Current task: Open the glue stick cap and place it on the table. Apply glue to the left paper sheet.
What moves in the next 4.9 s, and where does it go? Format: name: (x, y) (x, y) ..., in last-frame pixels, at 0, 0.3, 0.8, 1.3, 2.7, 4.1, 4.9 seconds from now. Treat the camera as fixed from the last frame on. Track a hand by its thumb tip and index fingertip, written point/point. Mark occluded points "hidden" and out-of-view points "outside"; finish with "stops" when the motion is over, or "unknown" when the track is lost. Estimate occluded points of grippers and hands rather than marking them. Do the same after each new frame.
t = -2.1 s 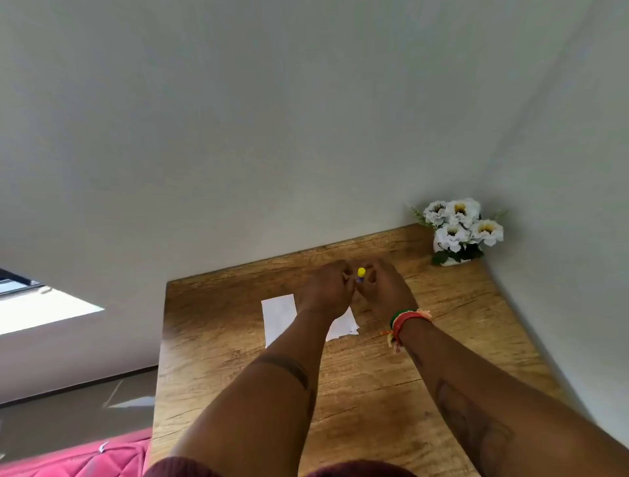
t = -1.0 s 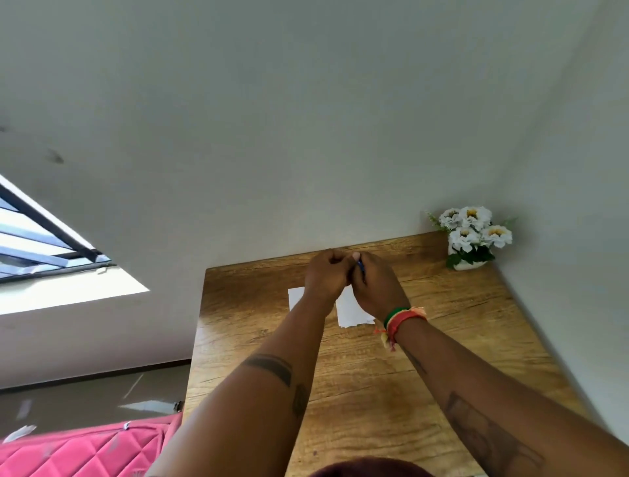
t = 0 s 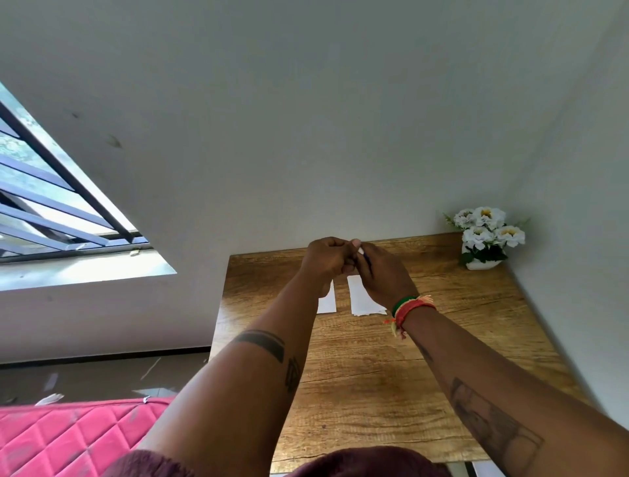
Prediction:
blue glue stick: (359, 254) (360, 258) (314, 259) (297, 261) (337, 217) (365, 229) (363, 231)
small yellow cap: hidden (340, 246) (302, 268) (279, 281) hidden (280, 283) (280, 283)
left hand: (358, 242)/(355, 250) (339, 241)/(338, 246) (302, 270)/(300, 269) (278, 286)/(277, 280) (347, 215)/(336, 217) (375, 224)/(360, 225) (372, 224)/(360, 229)
right hand: (358, 252)/(354, 249) (351, 261)/(353, 240) (310, 265)/(310, 254) (293, 266)/(297, 257) (342, 236)/(334, 234) (379, 236)/(357, 236) (376, 235)/(352, 242)

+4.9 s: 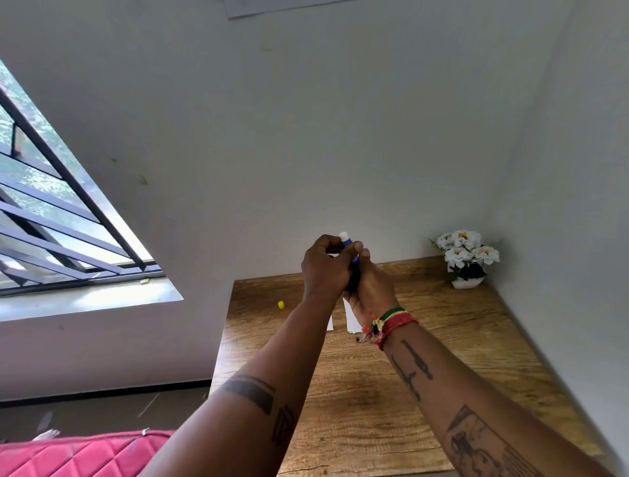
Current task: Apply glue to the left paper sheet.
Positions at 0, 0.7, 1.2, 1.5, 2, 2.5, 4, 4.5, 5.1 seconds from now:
blue glue stick: (350, 248) (352, 251) (343, 257) (341, 259) (337, 261) (337, 286) (325, 315) (329, 309) (318, 304)
white paper sheet with straight edges: (330, 323) (330, 323) (330, 323) (330, 323) (330, 323) (330, 323) (317, 313) stops
left hand: (357, 241)/(347, 246) (359, 244)/(349, 246) (352, 253)/(343, 260) (348, 255)/(341, 261) (323, 276)/(324, 273) (307, 307)/(311, 299) (314, 312)/(306, 305) (315, 312)/(307, 304) (307, 319)/(298, 316)
right hand: (362, 252)/(342, 259) (368, 251)/(338, 266) (357, 261)/(337, 271) (352, 260)/(335, 267) (343, 268)/(338, 267) (340, 287)/(339, 285) (322, 317)/(320, 313) (328, 310)/(325, 308) (318, 307)/(313, 303)

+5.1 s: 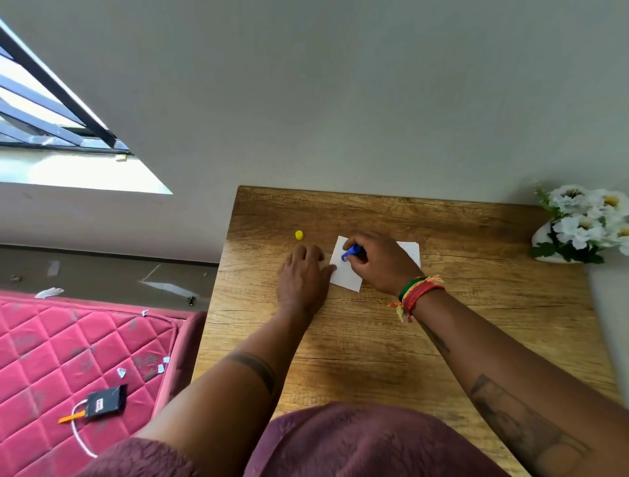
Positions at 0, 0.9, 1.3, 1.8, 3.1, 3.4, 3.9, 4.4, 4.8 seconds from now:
blue glue stick: (352, 252) (349, 234) (359, 245) (346, 261) (337, 252) (342, 239) (368, 237) (357, 228) (357, 222)
left hand: (333, 265)/(321, 257) (339, 274)/(308, 247) (339, 274)/(307, 246) (339, 274)/(306, 246) (338, 274)/(308, 248) (338, 274)/(307, 247) (335, 275)/(333, 256) (344, 243)/(353, 239) (359, 226)/(365, 223)
right hand: (351, 257)/(346, 248) (350, 237)/(346, 234) (359, 248)/(356, 245) (345, 264)/(338, 256) (337, 254)/(331, 249) (341, 241)/(338, 237) (370, 240)/(368, 232) (365, 238)/(361, 232) (359, 240)/(348, 233)

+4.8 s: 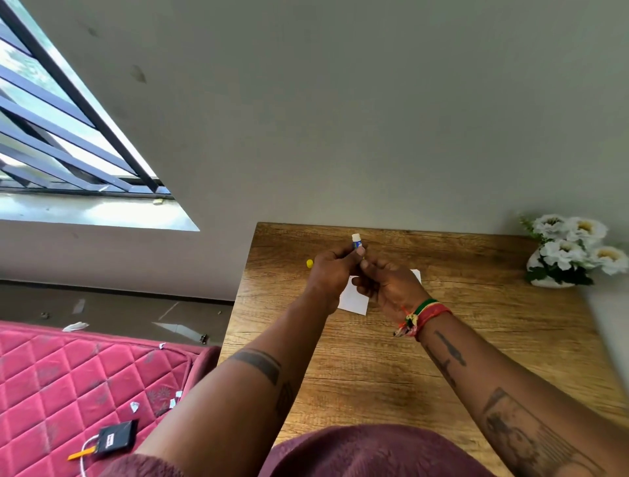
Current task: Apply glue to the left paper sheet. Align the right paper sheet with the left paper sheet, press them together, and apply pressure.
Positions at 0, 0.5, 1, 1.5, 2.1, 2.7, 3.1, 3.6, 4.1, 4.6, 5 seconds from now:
blue glue stick: (359, 247) (317, 266) (297, 282) stops
white paper sheet with torn edge: (416, 276) (416, 276) (416, 276) (416, 276) (416, 276) (411, 283) (368, 282) (356, 285) stops
left hand: (361, 250)/(366, 248) (324, 268)/(320, 263) (300, 284)/(296, 275) (304, 294)/(288, 290) (357, 283)/(348, 290) (389, 278)/(386, 277) (348, 276)/(345, 266) (336, 280)/(336, 270) (334, 281)/(336, 273) (342, 299)/(350, 263) (342, 300)/(339, 262)
right hand: (361, 262)/(352, 258) (362, 280)/(355, 277) (368, 284)/(363, 281) (376, 289)/(370, 284) (401, 294)/(394, 291) (419, 281)/(418, 284) (380, 281)/(382, 276) (368, 287)/(375, 283) (369, 290)/(371, 269) (350, 300)/(364, 268) (354, 306)/(362, 264)

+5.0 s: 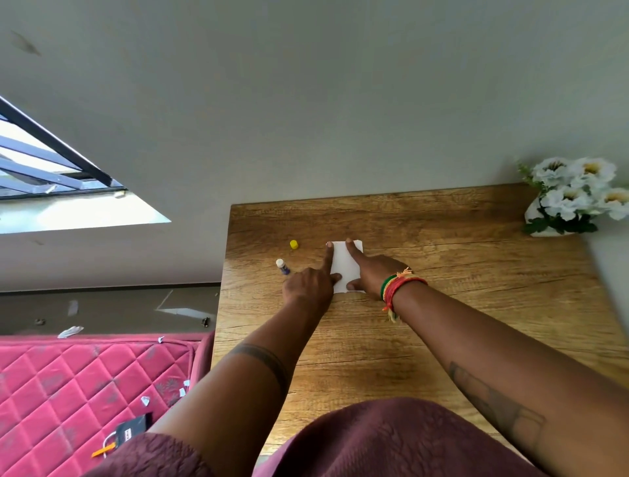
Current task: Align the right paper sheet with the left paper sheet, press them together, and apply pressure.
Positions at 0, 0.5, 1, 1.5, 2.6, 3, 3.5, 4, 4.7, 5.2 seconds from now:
left hand: (333, 279)/(325, 239) (334, 282)/(338, 241) (327, 286)/(328, 236) (334, 280)/(328, 236) (327, 285)/(329, 245) (324, 310)/(327, 271) (324, 281)/(335, 278) (324, 275)/(330, 271) (326, 279)/(328, 261) (325, 292)/(340, 239)
right hand: (346, 284)/(349, 237) (346, 285)/(348, 237) (345, 278)/(339, 239) (347, 287)/(360, 235) (348, 287)/(359, 235) (347, 288)/(358, 235) (334, 286)/(360, 233) (333, 282)/(361, 232) (358, 282)/(358, 234) (363, 294)/(355, 256)

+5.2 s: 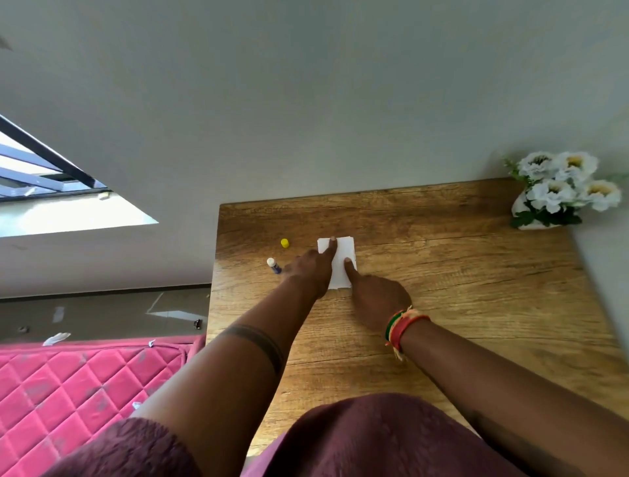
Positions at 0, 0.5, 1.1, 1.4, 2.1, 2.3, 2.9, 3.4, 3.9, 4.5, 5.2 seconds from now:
left hand: (317, 289)/(331, 236) (320, 288)/(331, 234) (321, 284)/(330, 232) (328, 284)/(335, 232) (326, 284)/(333, 238) (325, 282)/(334, 238) (324, 276)/(332, 238) (326, 273)/(332, 237) (325, 275)/(333, 238) stops
right hand: (355, 291)/(346, 253) (352, 295)/(349, 255) (342, 279)/(342, 229) (346, 280)/(342, 230) (346, 283)/(344, 230) (350, 285)/(340, 238) (347, 289)/(330, 251) (349, 287)/(350, 245) (345, 279)/(342, 233) (343, 281)/(342, 230) (346, 291)/(338, 246)

